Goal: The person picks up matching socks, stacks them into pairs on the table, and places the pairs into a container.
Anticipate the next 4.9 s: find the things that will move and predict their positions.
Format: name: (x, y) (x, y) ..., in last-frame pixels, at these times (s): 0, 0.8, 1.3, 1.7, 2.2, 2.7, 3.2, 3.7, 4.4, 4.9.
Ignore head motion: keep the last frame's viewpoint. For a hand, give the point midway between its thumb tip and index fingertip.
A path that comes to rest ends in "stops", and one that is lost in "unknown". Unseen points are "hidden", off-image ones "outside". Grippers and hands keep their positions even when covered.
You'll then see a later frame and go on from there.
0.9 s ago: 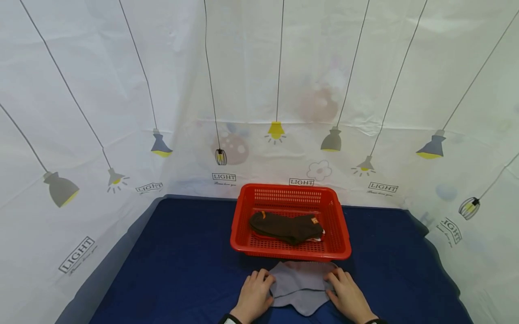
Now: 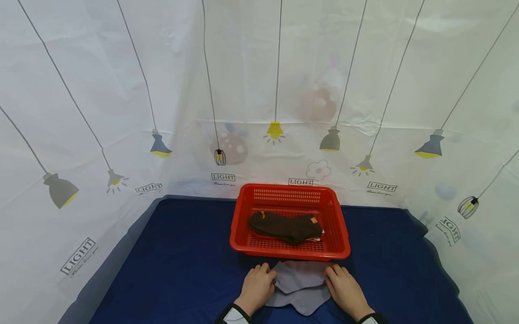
gray sock: (300, 275) (296, 283) (291, 287) (290, 287) (289, 282) (288, 283) (289, 279) (289, 275) (286, 274) (277, 272)
left hand: (274, 276) (268, 283) (262, 292) (259, 294) (258, 286) (257, 276) (256, 271) (256, 272) (256, 274) (252, 283)
right hand: (323, 275) (322, 282) (320, 287) (319, 287) (316, 276) (312, 268) (314, 264) (313, 268) (301, 266) (275, 272)

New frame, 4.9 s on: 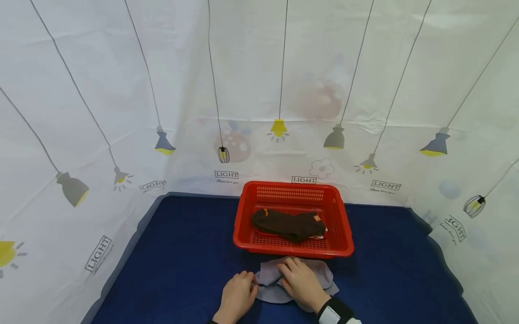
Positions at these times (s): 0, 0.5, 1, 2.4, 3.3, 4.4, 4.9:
gray sock: (281, 269) (306, 269) (305, 269) (305, 270) (287, 268) (272, 274) (284, 281)
left hand: (256, 280) (255, 281) (254, 282) (253, 283) (245, 275) (257, 282) (264, 282)
right hand: (278, 269) (273, 270) (265, 270) (265, 265) (246, 254) (275, 260) (296, 268)

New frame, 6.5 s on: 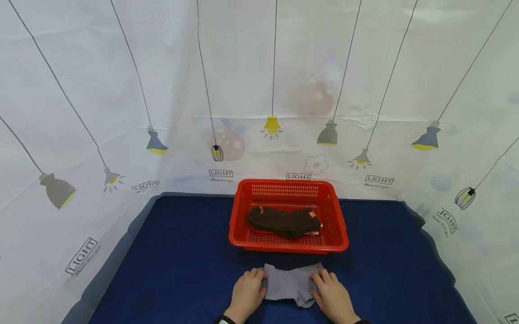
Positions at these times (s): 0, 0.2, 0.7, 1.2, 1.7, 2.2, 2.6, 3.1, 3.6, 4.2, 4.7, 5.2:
gray sock: (289, 283) (289, 283) (288, 282) (289, 282) (293, 281) (294, 282) (293, 279) (283, 268) (288, 275) (294, 282) stops
left hand: (264, 278) (264, 278) (262, 278) (261, 278) (271, 276) (270, 276) (269, 273) (257, 261) (263, 272) (270, 281) (266, 279) (257, 277)
right hand: (309, 281) (311, 282) (311, 283) (312, 282) (315, 279) (315, 279) (315, 271) (306, 260) (311, 265) (318, 271) (320, 276) (322, 278)

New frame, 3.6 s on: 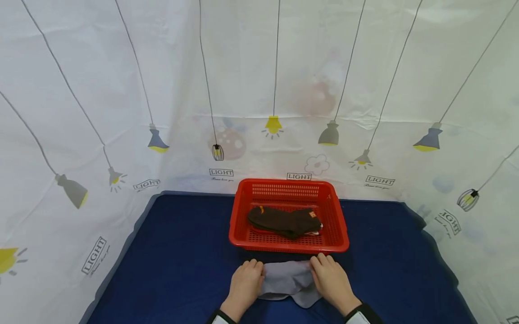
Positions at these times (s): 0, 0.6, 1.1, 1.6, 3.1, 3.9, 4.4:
left hand: (263, 272) (269, 281) (266, 279) (257, 276) (253, 269) (256, 274) (259, 283)
right hand: (311, 265) (318, 272) (319, 276) (322, 279) (322, 270) (319, 273) (312, 282)

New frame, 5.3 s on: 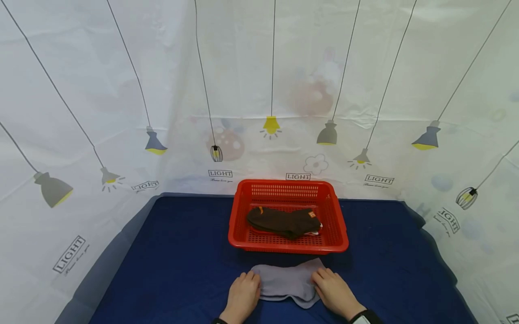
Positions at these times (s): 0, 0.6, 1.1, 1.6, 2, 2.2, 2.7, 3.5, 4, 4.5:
right hand: (312, 281) (312, 286) (312, 284) (317, 271) stops

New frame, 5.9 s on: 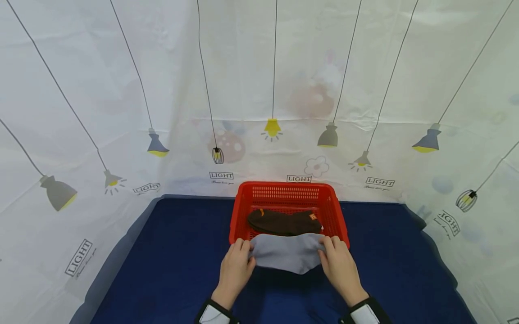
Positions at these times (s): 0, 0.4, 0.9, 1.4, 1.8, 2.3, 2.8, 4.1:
gray sock: (288, 251) (288, 242) (289, 228) (287, 221) (286, 216) (287, 215) (288, 214) (286, 218)
left hand: (252, 249) (253, 238) (258, 225) (257, 217) (258, 212) (261, 206) (264, 203) (258, 209)
right hand: (317, 243) (316, 233) (317, 220) (313, 213) (311, 207) (309, 204) (307, 203) (312, 208)

